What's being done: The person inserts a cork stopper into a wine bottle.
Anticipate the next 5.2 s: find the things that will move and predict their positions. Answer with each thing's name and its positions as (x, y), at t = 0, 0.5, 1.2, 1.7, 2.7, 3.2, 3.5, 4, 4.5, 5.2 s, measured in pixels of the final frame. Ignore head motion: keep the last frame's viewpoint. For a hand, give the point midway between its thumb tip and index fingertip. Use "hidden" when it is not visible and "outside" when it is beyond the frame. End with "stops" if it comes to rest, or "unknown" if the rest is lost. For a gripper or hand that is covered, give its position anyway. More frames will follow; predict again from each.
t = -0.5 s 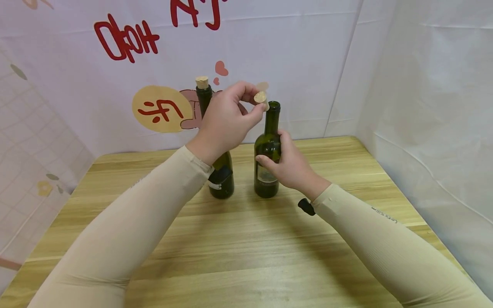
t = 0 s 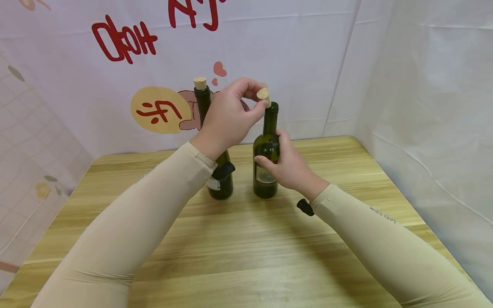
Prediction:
tan cork stopper: (263, 96) (269, 97) (272, 98) stops
left hand: (267, 96) (271, 98) (275, 99) (277, 98) (276, 101) (276, 101) (276, 100) (275, 101) (276, 101) (273, 111)

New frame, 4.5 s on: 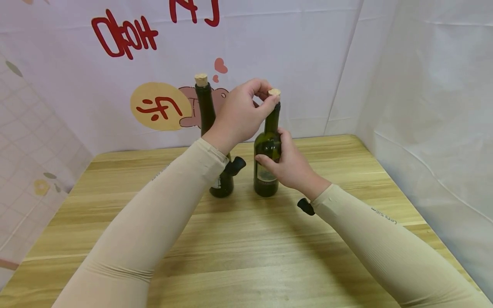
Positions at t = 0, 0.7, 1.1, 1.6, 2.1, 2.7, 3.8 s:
left hand: (278, 96) (275, 106) (268, 116) (263, 147) (248, 176) (218, 193) (190, 180)

